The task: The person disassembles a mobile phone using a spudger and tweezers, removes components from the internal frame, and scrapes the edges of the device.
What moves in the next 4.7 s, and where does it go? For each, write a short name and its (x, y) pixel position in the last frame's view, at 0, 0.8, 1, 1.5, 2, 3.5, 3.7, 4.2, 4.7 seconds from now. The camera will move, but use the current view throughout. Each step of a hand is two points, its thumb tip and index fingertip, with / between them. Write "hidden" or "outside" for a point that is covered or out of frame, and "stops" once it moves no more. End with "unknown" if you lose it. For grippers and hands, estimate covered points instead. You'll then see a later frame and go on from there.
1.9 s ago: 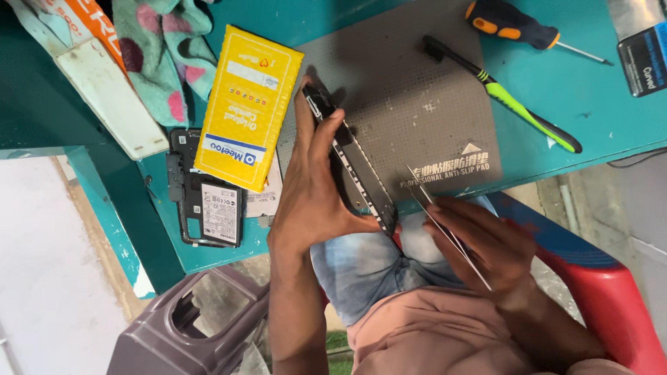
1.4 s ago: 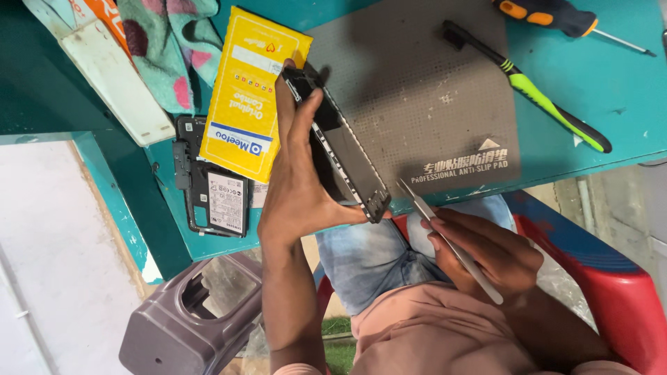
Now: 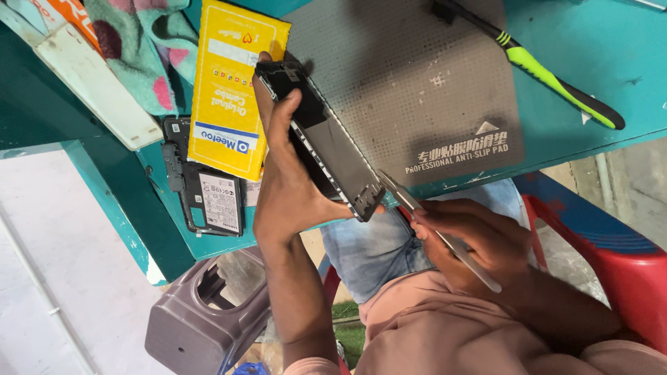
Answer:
metal tweezers: (440, 231) (441, 224) (442, 223) (440, 221) (432, 222) (367, 24) outside outside outside
left hand: (380, 209)/(286, 95) (379, 208)/(290, 109) (379, 209)/(291, 105) (380, 207)/(291, 101) (380, 209)/(291, 100) (377, 215)/(257, 93) stops
right hand: (419, 229)/(423, 211) (429, 226)/(426, 209) (431, 225)/(426, 209) (424, 221)/(423, 202) (415, 221)/(413, 201) (349, 69)/(358, 37) (327, 19)/(342, 1) (319, 43)/outside (319, 44)/(326, 1)

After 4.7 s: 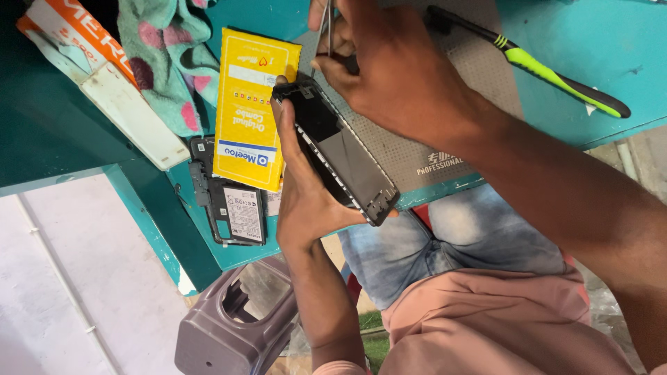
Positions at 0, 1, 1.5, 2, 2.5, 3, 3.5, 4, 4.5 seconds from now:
metal tweezers: (326, 21) (315, 18) (320, 19) (325, 25) (340, 25) (344, 29) (342, 29) (350, 36) (359, 38)
right hand: (330, 62)/(333, 24) (316, 60)/(318, 9) (316, 67)/(317, 12) (326, 74)/(327, 18) (333, 69)/(337, 24) (332, 77)/(340, 33) (329, 75)/(339, 34) (339, 89)/(345, 52) (345, 97)/(353, 58)

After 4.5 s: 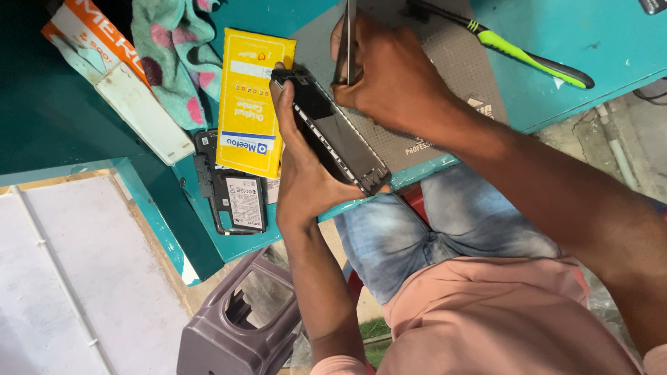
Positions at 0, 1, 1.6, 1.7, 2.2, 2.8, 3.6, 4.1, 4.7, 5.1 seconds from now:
metal tweezers: (348, 33) (368, 44) (375, 46) (375, 46) (376, 44) (375, 49) (393, 55) (409, 65) (418, 77) (425, 89)
right hand: (338, 87)/(343, 51) (348, 104)/(355, 72) (349, 104)/(361, 71) (349, 103)/(362, 70) (350, 101)/(362, 68) (352, 107)/(361, 73) (361, 115)/(373, 85) (373, 129)/(385, 99) (377, 137)/(393, 107) (380, 146)/(396, 119)

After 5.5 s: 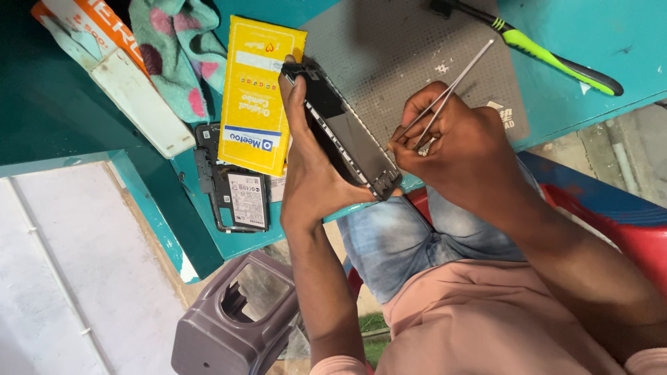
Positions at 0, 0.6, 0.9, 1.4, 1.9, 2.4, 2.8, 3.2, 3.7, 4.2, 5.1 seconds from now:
black phone frame: (341, 129) (341, 127) (340, 124) (335, 126) (337, 123) (336, 123) (305, 140) (319, 140) (306, 158) (287, 180) (307, 176)
metal tweezers: (444, 97) (454, 99) (456, 106) (462, 121) (466, 116) (467, 112) (486, 120) (487, 217) (453, 208) (436, 200) (432, 201)
left hand: (399, 193)/(292, 81) (391, 180)/(295, 75) (389, 181)/(295, 72) (391, 184)/(291, 72) (391, 183)/(293, 69) (387, 186)/(289, 73) (389, 164)/(238, 137) (383, 150)/(271, 162) (360, 210)/(231, 190) (346, 205)/(236, 216) (358, 200)/(256, 161)
right hand: (393, 149)/(410, 126) (399, 155)/(415, 133) (399, 159)/(414, 139) (406, 172)/(420, 152) (401, 166)/(418, 148) (410, 175)/(422, 151) (416, 158)/(432, 134) (410, 190)/(401, 181) (396, 191)/(391, 174) (379, 183)/(383, 163) (407, 194)/(407, 163)

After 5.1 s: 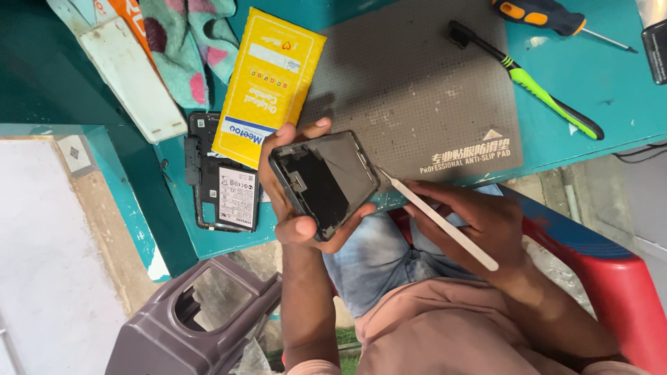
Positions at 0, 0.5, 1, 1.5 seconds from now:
left hand: (369, 211)/(278, 162) (380, 207)/(297, 206) (379, 208)/(298, 210) (375, 211)/(287, 166)
right hand: (413, 209)/(416, 180) (413, 209)/(420, 186) (409, 208)/(415, 186) (399, 202)/(407, 181)

